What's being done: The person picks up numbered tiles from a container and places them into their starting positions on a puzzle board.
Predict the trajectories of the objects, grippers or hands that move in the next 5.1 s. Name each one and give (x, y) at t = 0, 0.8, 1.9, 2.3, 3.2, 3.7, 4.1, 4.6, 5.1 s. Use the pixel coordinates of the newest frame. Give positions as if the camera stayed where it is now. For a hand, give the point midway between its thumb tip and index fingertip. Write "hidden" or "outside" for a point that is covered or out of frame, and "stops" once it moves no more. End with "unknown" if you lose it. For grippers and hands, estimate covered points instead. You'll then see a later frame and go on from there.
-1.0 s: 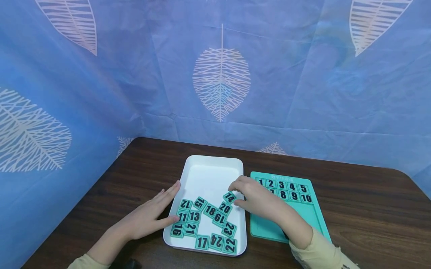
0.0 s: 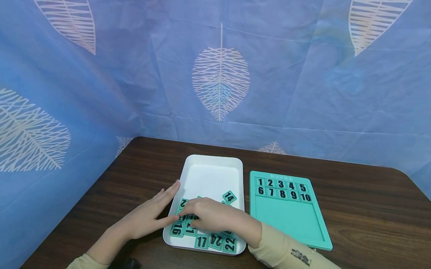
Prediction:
green number tile 11: (182, 218) (187, 219) (189, 220) (190, 220) (234, 198) (262, 196) (264, 202) stops
right hand: (189, 221) (191, 222) (194, 220) (194, 217) (240, 192) (266, 191) (268, 196) stops

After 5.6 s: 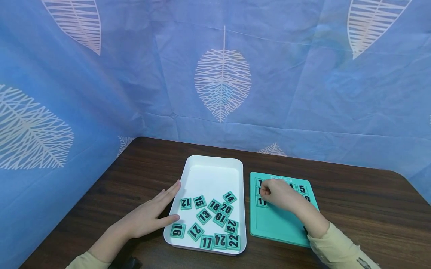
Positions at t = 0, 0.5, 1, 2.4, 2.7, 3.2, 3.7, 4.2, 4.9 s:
green number tile 12: (187, 203) (187, 203) (187, 203) (186, 203) (186, 205) (187, 208) (191, 206) (230, 194) (275, 192)
right hand: (269, 196) (268, 195) (252, 189) (192, 205) (191, 206) (190, 208) (195, 206) (229, 194) (271, 192)

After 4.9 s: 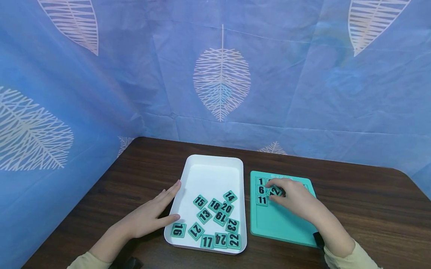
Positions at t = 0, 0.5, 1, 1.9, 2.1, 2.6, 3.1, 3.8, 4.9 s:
green number tile 12: (275, 192) (274, 199) stops
right hand: (271, 192) (278, 200) (279, 204) (278, 205) (278, 206) (279, 207) (270, 200) (235, 199) (208, 218)

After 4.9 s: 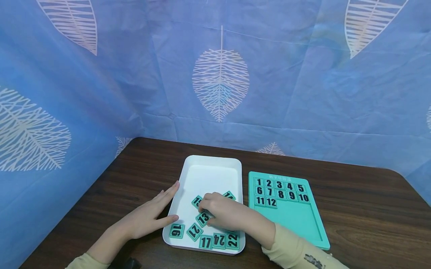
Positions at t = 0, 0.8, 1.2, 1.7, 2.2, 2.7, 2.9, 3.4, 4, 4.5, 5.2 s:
green number tile 13: (203, 218) (208, 213) (236, 198) (274, 196) (285, 204) (282, 204) (283, 204) (282, 204) (282, 204) hidden hidden
right hand: (207, 219) (212, 215) (241, 202) (277, 198) (289, 207) (287, 208) (286, 208) (287, 208) (286, 208) (274, 200) (240, 191)

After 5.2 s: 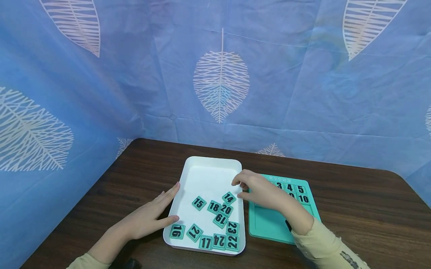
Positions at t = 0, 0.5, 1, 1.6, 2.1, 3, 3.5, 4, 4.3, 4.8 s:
green number tile 14: (229, 198) (228, 197) (228, 197) (233, 193) (251, 189) (294, 206) stops
right hand: (241, 191) (232, 196) (233, 198) (236, 194) (256, 191) (297, 207) (297, 209) (293, 211) stops

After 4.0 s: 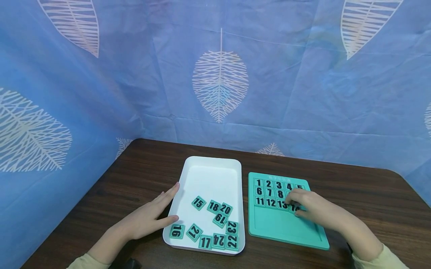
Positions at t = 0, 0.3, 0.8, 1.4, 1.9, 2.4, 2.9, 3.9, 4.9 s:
green number tile 15: (199, 203) (199, 203) (199, 203) (199, 203) (199, 203) (199, 203) (198, 202) (226, 195) (296, 201)
right hand: (293, 210) (293, 208) (295, 210) (285, 201) (243, 194) (209, 200) (202, 202) (230, 198) (298, 201)

